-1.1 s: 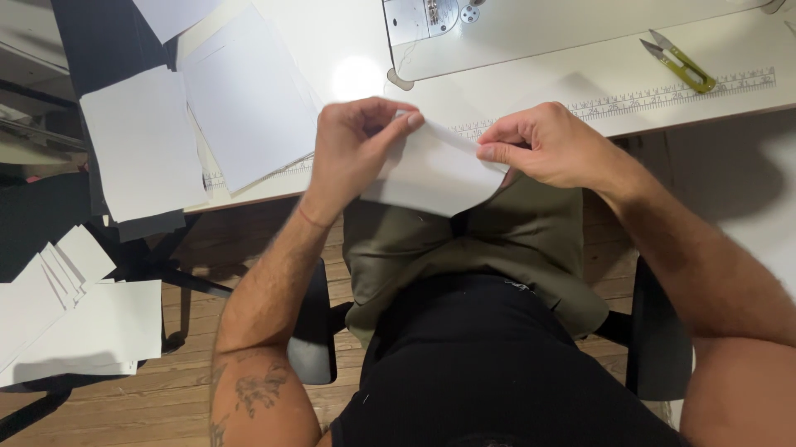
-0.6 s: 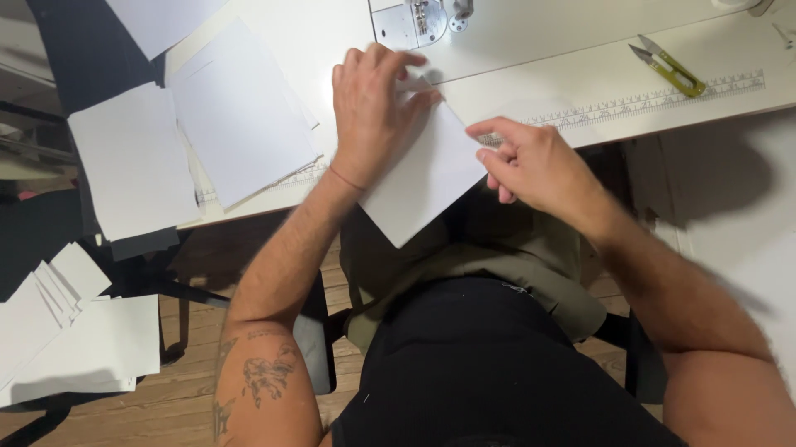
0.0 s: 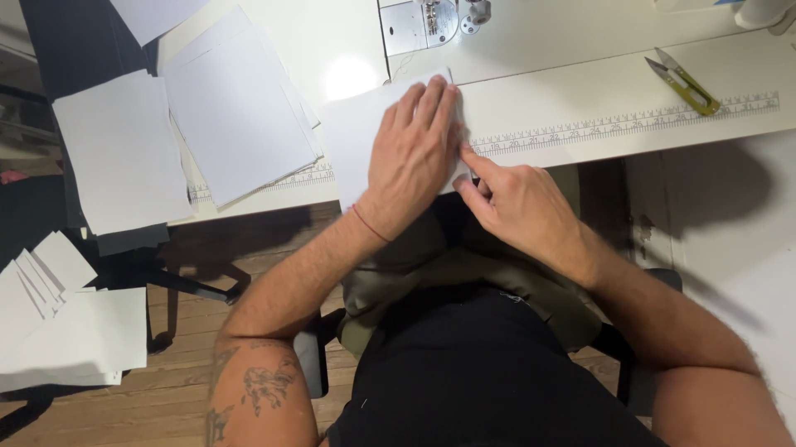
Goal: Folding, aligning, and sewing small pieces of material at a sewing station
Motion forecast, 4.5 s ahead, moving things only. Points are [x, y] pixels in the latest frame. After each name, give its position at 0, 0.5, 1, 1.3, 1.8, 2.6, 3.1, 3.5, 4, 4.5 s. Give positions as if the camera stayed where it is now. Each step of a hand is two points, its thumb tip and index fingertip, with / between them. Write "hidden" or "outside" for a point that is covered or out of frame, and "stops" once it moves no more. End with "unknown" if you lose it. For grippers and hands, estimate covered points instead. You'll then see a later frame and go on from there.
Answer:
white fabric piece with folded edge: [396, 142] [382, 124] [374, 99] [376, 97] [375, 95] [375, 101] stops
left hand: [458, 121]/[450, 83] [444, 104]/[438, 63] [431, 85]/[434, 42] [432, 78]/[434, 39] [433, 75]/[432, 36] [444, 96]/[435, 38] [444, 104]/[439, 57] stops
right hand: [464, 183]/[458, 143] [466, 143]/[465, 110] [436, 145]/[439, 104] [434, 141]/[439, 98] [434, 141]/[439, 97] [451, 154]/[443, 126] [472, 141]/[448, 131] [471, 142]/[446, 127] [468, 144]/[445, 127] [462, 145]/[445, 127]

